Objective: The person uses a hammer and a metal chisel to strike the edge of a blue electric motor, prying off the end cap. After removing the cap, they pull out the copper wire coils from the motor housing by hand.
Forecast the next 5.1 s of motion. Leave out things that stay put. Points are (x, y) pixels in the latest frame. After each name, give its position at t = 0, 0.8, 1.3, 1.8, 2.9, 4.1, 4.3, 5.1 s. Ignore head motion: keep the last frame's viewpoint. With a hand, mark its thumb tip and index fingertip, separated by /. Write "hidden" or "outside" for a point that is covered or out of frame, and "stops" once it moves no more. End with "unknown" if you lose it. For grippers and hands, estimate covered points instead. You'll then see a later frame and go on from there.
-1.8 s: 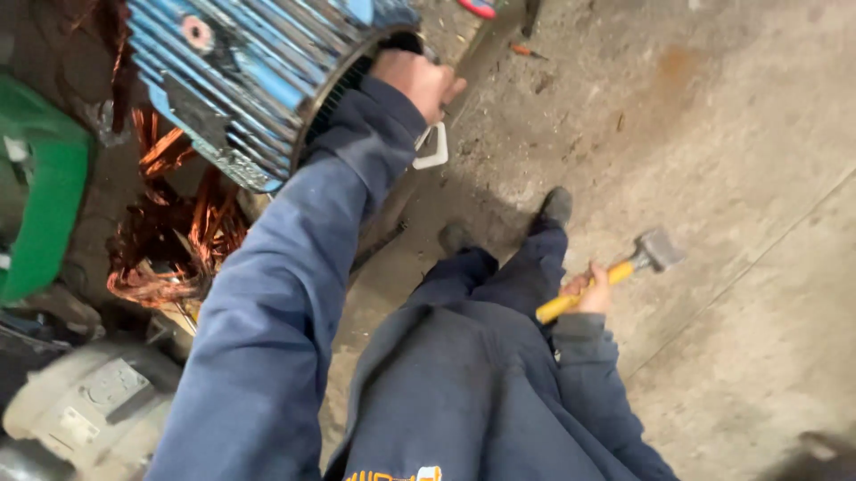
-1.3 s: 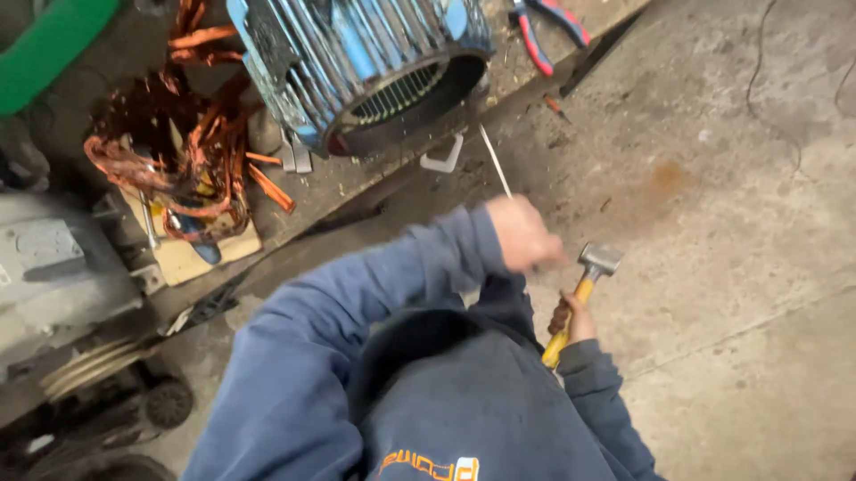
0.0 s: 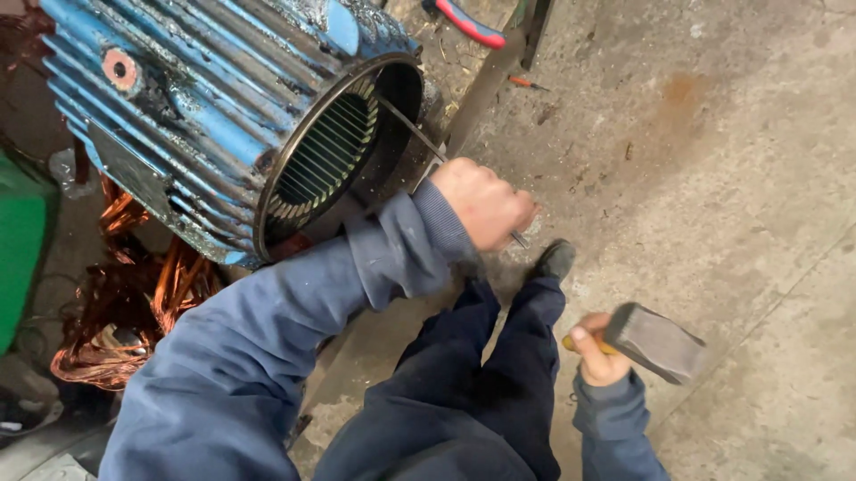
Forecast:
yellow-handled club hammer: (629, 343) (672, 372) (674, 351) (569, 287) (667, 342) (668, 346) (591, 306) (731, 388)
long thin metal chisel: (452, 171) (453, 166) (446, 163) (438, 144) (551, 197) (495, 172) (493, 174) (503, 176)
left hand: (517, 218)/(501, 212) (507, 213)/(511, 209) (499, 187)/(504, 181) (502, 159)/(484, 159) (619, 258)/(629, 246) (555, 215)/(550, 211) (545, 218)/(552, 209) (543, 199)/(553, 190)
right hand: (578, 331)/(583, 334) (608, 317)/(585, 316) (651, 332)/(637, 327) (560, 275)/(542, 286) (636, 325)/(630, 335) (602, 294)/(603, 288) (589, 310)/(585, 291) (728, 380)/(709, 358)

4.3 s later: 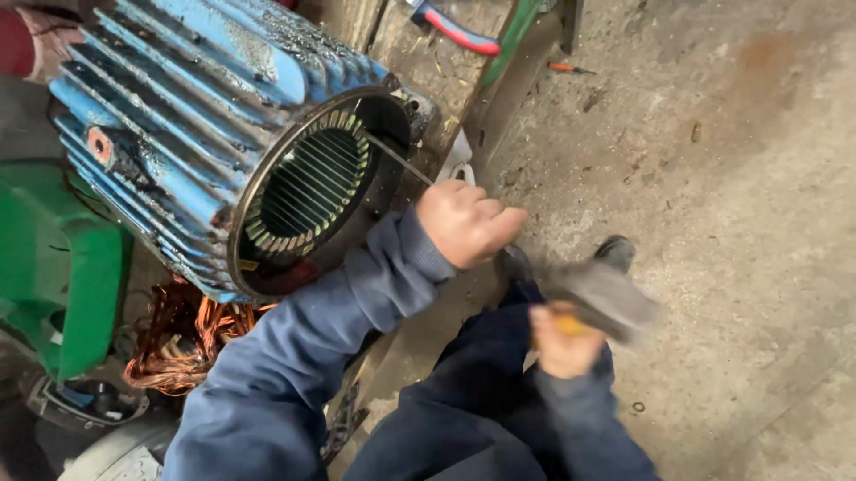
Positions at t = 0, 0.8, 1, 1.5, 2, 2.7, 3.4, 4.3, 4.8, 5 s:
yellow-handled club hammer: (582, 315) (753, 414) (524, 290) (508, 289) (495, 273) (586, 297) (710, 342) (622, 457) outside (465, 359)
long thin metal chisel: (439, 190) (445, 192) (438, 182) (428, 174) (421, 181) (423, 181) (373, 314) (346, 319) (323, 314) (317, 316)
left hand: (503, 230)/(507, 220) (494, 211)/(499, 202) (483, 201)/(484, 194) (475, 174)/(476, 187) (467, 169)/(467, 176) (484, 162)/(461, 188) (469, 350)/(424, 361) (441, 336)/(399, 349) (409, 325)/(365, 343) (387, 317)/(347, 331)
right hand: (578, 321)/(577, 299) (750, 403)/(725, 376) (496, 305)/(508, 292) (478, 304)/(484, 307) (464, 289)/(463, 290) (539, 301)/(548, 301) (685, 355)/(692, 360) (553, 404)/(543, 399) outside/(559, 473) (427, 370)/(443, 360)

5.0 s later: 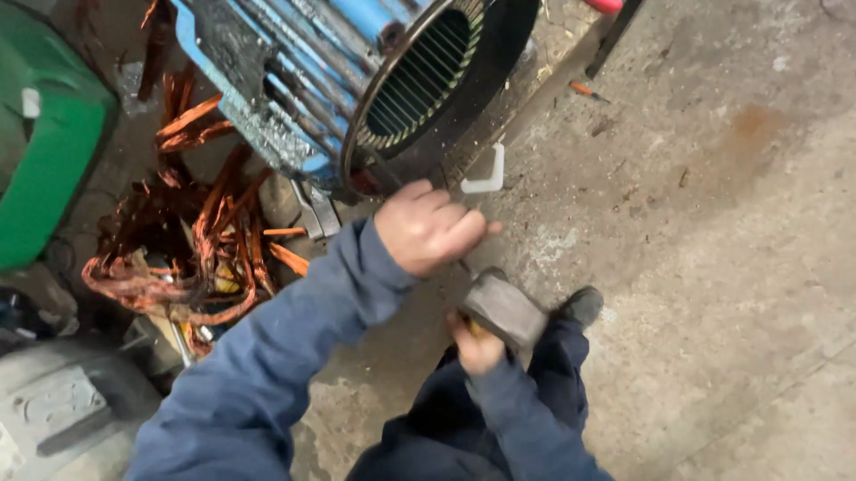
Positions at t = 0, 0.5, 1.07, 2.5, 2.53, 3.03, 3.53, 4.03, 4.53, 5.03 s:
yellow-handled club hammer: (492, 318) (493, 298) (526, 310) (619, 348) (619, 348) (724, 386) (637, 370) (534, 340) (511, 322) (495, 345)
long thin metal chisel: (421, 214) (402, 199) (397, 193) (434, 226) (434, 226) (434, 221) (417, 222) (409, 200) (406, 197) (406, 204)
left hand: (495, 231)/(452, 236) (465, 202)/(437, 210) (468, 227)/(474, 212) (498, 247)/(458, 256) (499, 246)/(458, 256) (499, 236)/(452, 252) (477, 223)/(439, 241) (467, 206)/(433, 217) (457, 204)/(439, 205) (457, 217)/(446, 216)
right hand: (453, 321)/(468, 316) (455, 295)/(467, 286) (486, 305)/(492, 307) (579, 349)/(580, 357) (579, 350)/(580, 357) (657, 352)/(670, 353) (570, 355)/(566, 349) (490, 330)/(493, 324) (463, 316)/(471, 311) (477, 318)/(480, 316)

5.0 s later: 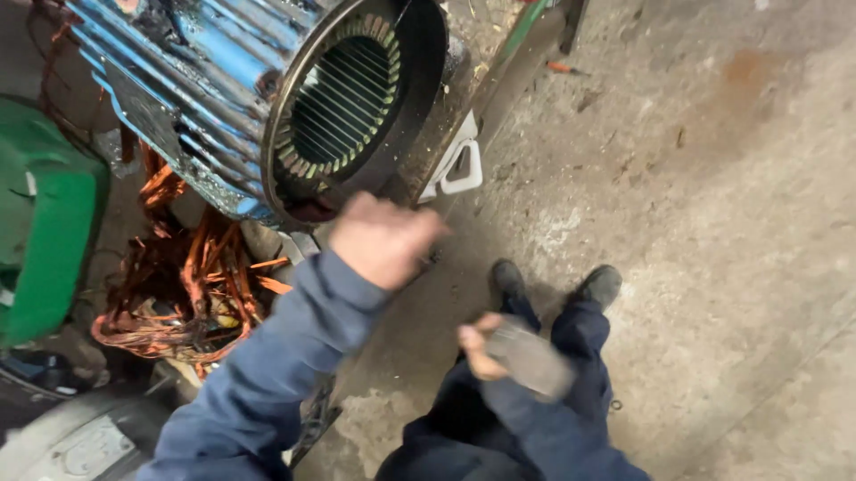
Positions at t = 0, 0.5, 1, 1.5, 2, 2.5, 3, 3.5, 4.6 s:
yellow-handled club hammer: (511, 353) (650, 347) (656, 349) (725, 411) (676, 369) (596, 350) (547, 355) (482, 322) (677, 330)
long thin metal chisel: (385, 227) (415, 233) (421, 236) (418, 232) (414, 228) (413, 224) (400, 218) (396, 214) (441, 240)
left hand: (436, 233)/(425, 233) (481, 252)/(451, 250) (486, 254)/(439, 252) (485, 246)/(436, 247) (481, 236)/(439, 240) (465, 222)/(435, 227) (448, 210)/(427, 210) (440, 212)/(431, 214) (520, 269)/(484, 270)
right hand: (490, 328)/(493, 326) (601, 333)/(607, 344) (603, 339)/(608, 343) (690, 389)/(680, 395) (594, 336)/(592, 341) (534, 348)/(541, 339) (512, 339)/(515, 336) (453, 322)/(466, 301) (652, 342)/(661, 359)

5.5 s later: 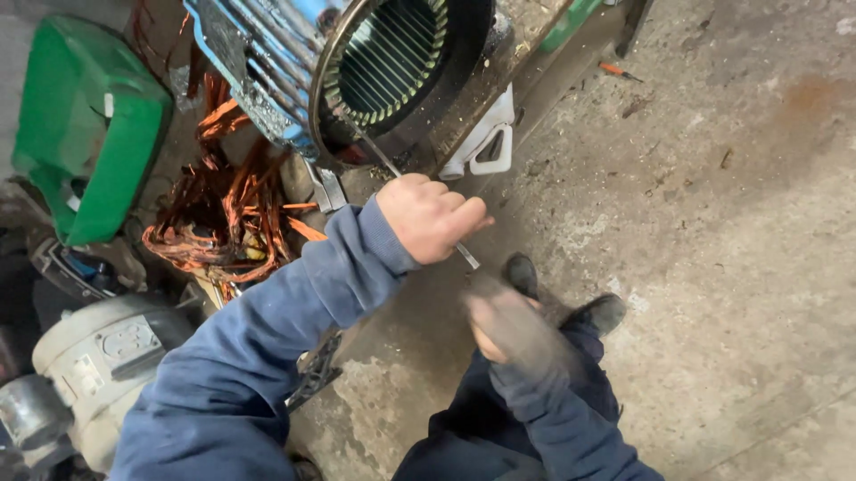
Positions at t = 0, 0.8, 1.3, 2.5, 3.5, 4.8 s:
yellow-handled club hammer: (515, 331) (613, 368) (480, 302) (614, 428) (479, 286) (686, 350)
long thin metal chisel: (419, 198) (383, 190) (390, 196) (388, 184) (383, 176) (362, 185)
left hand: (476, 223)/(456, 215) (442, 220)/(429, 210) (448, 191)/(439, 188) (439, 167)/(425, 166) (408, 159)/(412, 156) (438, 218)/(398, 205)
right hand: (490, 309)/(488, 305) (542, 340)/(531, 343) (471, 318)/(487, 306) (523, 356)/(509, 336) (471, 297)/(468, 291) (651, 355)/(654, 363)

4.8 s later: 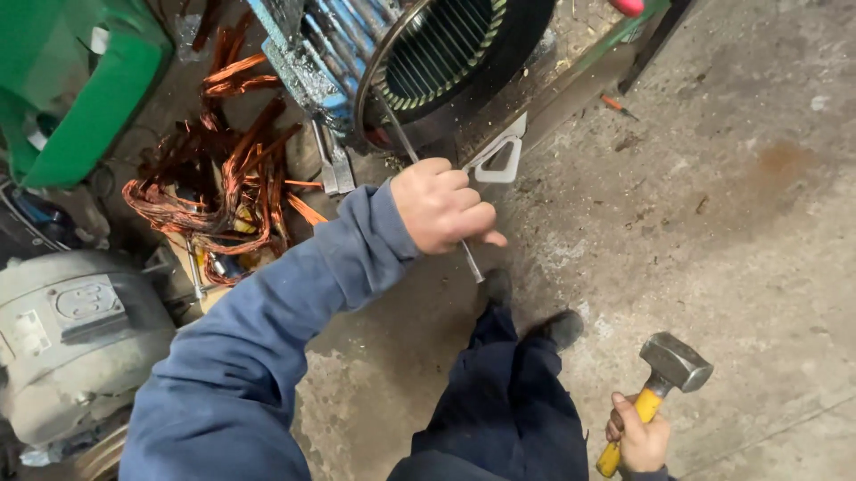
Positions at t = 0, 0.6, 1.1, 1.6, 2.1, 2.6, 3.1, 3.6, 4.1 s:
yellow-handled club hammer: (650, 398) (658, 402) (583, 342) (577, 316) (558, 237) (581, 306) (567, 259) (556, 225) (572, 287)
long thin metal chisel: (433, 191) (432, 181) (417, 178) (421, 183) (416, 185) (421, 178) (426, 175) (424, 181) (422, 181)
left hand: (501, 241)/(464, 219) (505, 224)/(455, 213) (488, 201)/(449, 199) (481, 187)/(440, 185) (475, 179)/(436, 176) (474, 176)/(434, 170) (466, 157)/(440, 157) (439, 173)/(456, 138) (440, 174)/(454, 144)
right hand: (618, 397)/(619, 405) (597, 359)/(605, 361) (517, 287)/(526, 287) (534, 246)/(549, 250) (546, 200)/(566, 211) (547, 248)/(576, 251) (557, 232)/(569, 223) (543, 200)/(582, 197) (534, 225)/(538, 218)

